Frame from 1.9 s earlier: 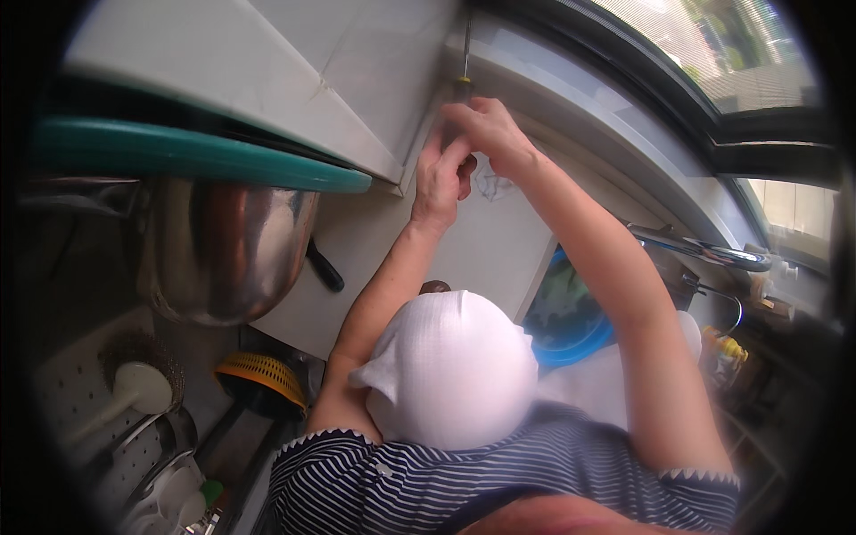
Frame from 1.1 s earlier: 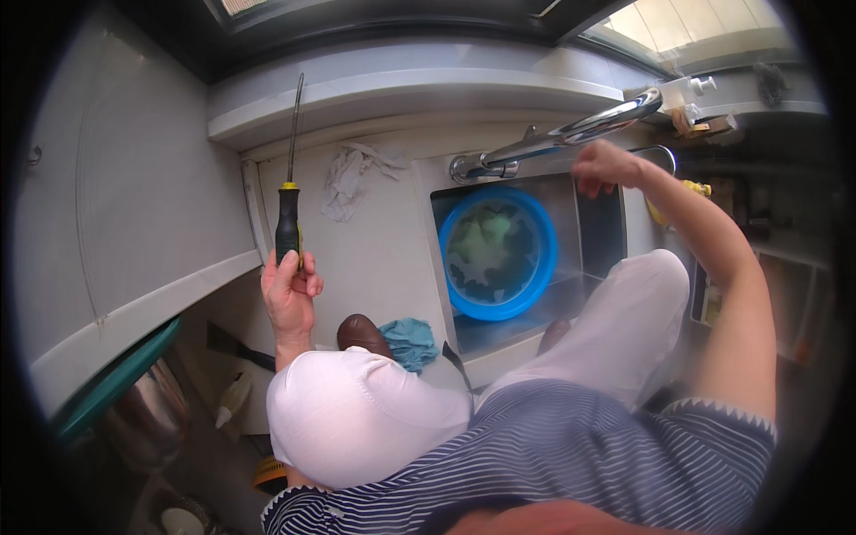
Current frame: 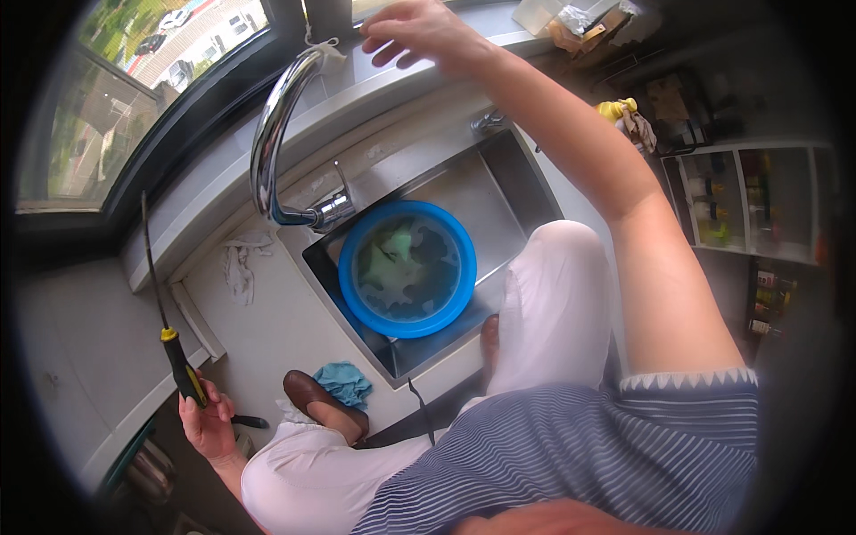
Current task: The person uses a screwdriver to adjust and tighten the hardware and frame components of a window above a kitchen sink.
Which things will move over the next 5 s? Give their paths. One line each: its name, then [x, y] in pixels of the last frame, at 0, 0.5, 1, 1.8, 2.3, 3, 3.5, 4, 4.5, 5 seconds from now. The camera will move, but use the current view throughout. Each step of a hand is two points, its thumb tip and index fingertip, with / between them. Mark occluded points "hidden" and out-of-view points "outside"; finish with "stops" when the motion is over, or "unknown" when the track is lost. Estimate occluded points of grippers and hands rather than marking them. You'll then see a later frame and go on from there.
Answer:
black and yellow screwdriver: [169, 336] [188, 326] [253, 366] [574, 281] [599, 192] [607, 183] [618, 188] [614, 183] [620, 169] hidden
crumpled white plastic wrapper: [578, 17] [578, 17] [578, 17] [578, 17] [578, 17] [564, 41] [538, 130] [560, 119] stops
left hand: [188, 401]/[193, 372] [213, 440]/[244, 390] [268, 465]/[295, 417] [560, 407]/[545, 388] [562, 64]/[532, 80] [553, 67]/[544, 75] [533, 159]/[526, 166] [542, 63]/[538, 64] [537, 39]/[533, 38] [521, 15]/[515, 16]
right hand: [364, 32]/[361, 33] [553, 523]/outside unknown

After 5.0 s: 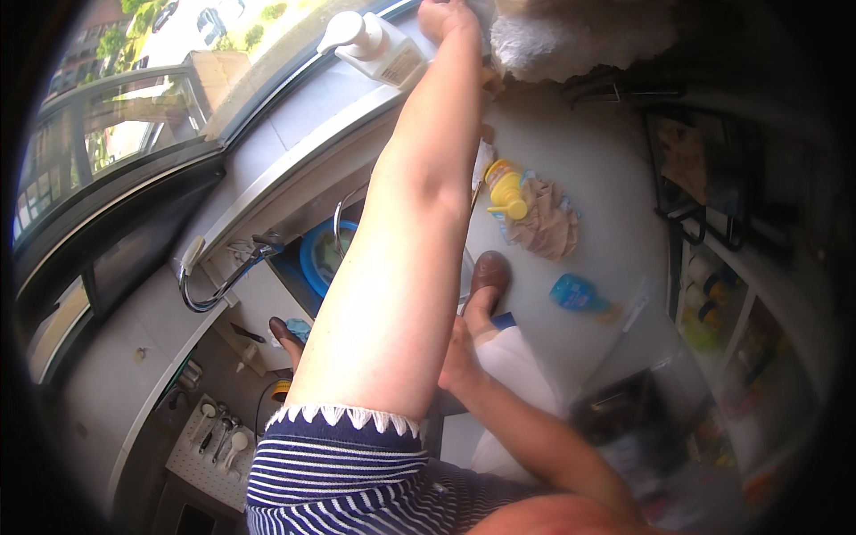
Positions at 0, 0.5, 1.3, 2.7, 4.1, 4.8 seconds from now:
black and yellow screwdriver: hidden hidden [418, 316] outside hidden hidden
left hand: [451, 2]/[446, 3] [457, 21]/[449, 21] [262, 330]/[269, 330] unknown
right hand: [421, 309]/[415, 314] [418, 308]/[411, 316] [398, 327]/[405, 325] outside unknown

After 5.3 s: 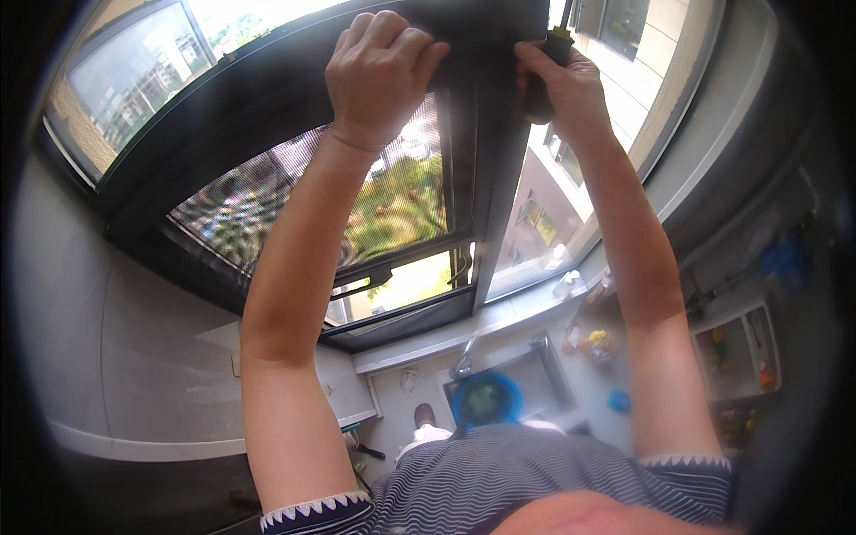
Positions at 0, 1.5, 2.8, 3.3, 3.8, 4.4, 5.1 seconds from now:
black and yellow screwdriver: [560, 36] [560, 34] [610, 216] [605, 179] [607, 180] [620, 167] [623, 168]
left hand: [444, 46]/[424, 43] [520, 38]/[525, 38] [506, 43]/[506, 45] [507, 44]/[505, 43] [506, 45]/[506, 41] [506, 50]/[506, 43] [572, 128]/[591, 111]
right hand: [519, 47]/[524, 51] [534, 45]/[542, 55] [603, 221]/[592, 212] [597, 192]/[586, 191] [599, 194]/[589, 193] [617, 174]/[597, 186] [620, 173]/[604, 186]

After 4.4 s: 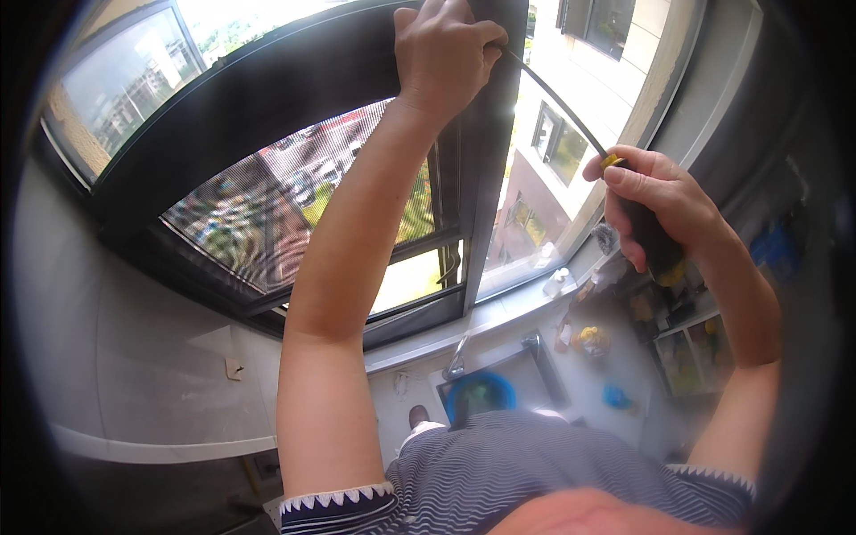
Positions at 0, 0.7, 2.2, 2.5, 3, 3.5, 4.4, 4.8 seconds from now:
black and yellow screwdriver: [611, 162] [614, 163] [619, 154] [615, 155] [620, 145] [628, 128] stops
left hand: [499, 51]/[499, 44] [563, 126]/[582, 109] [502, 43]/[501, 50] [573, 123]/[597, 104] [578, 111]/[595, 100] [586, 101]/[601, 90] stops
right hand: [608, 169]/[589, 181] [611, 168]/[596, 181] [604, 172]/[589, 170] [606, 165]/[587, 169] [674, 273]/[662, 173] [674, 220]/[665, 149] [685, 207]/[657, 149] [687, 214]/[659, 161]

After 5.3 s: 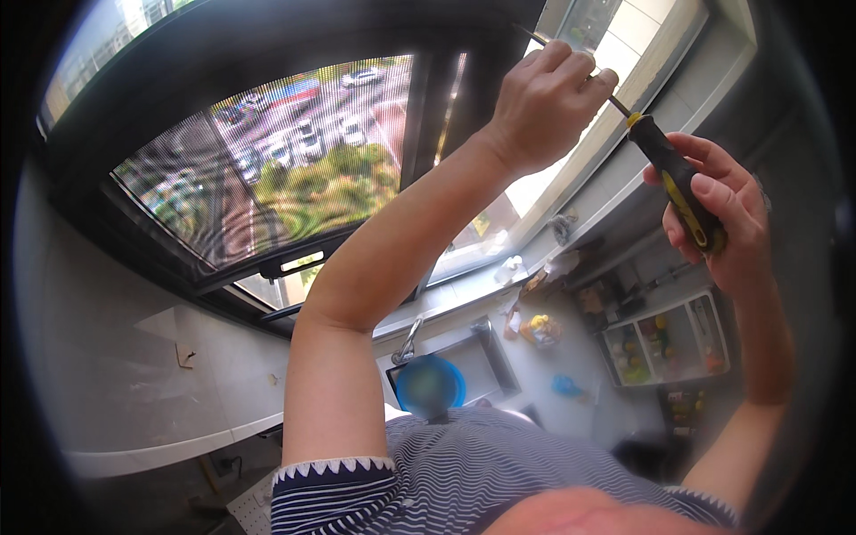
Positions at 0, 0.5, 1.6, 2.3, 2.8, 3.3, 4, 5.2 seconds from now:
left hand: [585, 90]/[606, 81] [596, 91]/[608, 83] [588, 94]/[609, 88] [588, 84]/[606, 79] [585, 84]/[601, 80] [586, 81]/[594, 77] [611, 92]/[607, 89] [478, 13]/outside
right hand: [698, 187]/[666, 146] [697, 185]/[679, 144] [682, 182]/[669, 138] [684, 194]/[661, 156] [681, 191]/[662, 146] [677, 184]/[670, 138] [686, 167]/[675, 121] [675, 165]/[653, 139]

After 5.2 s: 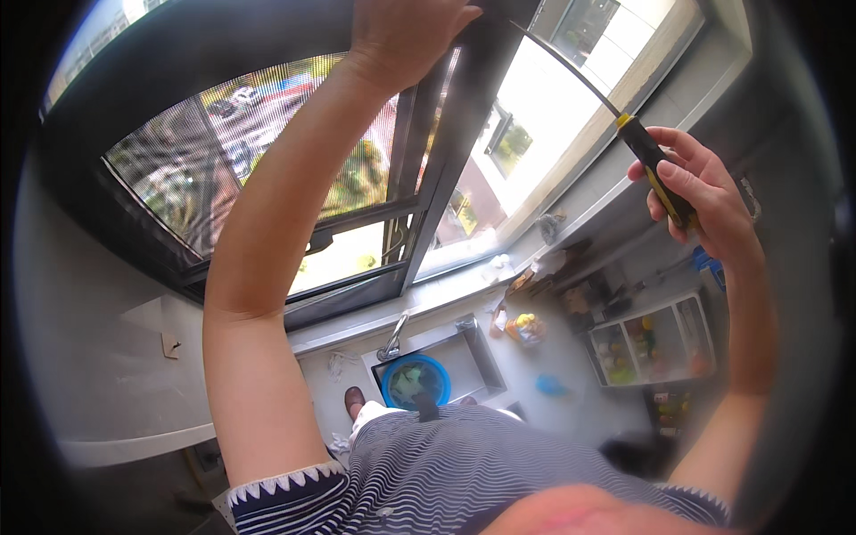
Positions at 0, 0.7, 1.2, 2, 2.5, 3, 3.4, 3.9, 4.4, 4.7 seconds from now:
black and yellow screwdriver: [623, 120] [621, 120] [623, 111] [626, 98] [633, 104] [629, 112] [609, 111] [637, 91] [629, 95] [637, 87]
left hand: [478, 8]/outside [496, 26]/outside unknown
right hand: [667, 163]/[646, 138] [665, 143]/[625, 149] unknown

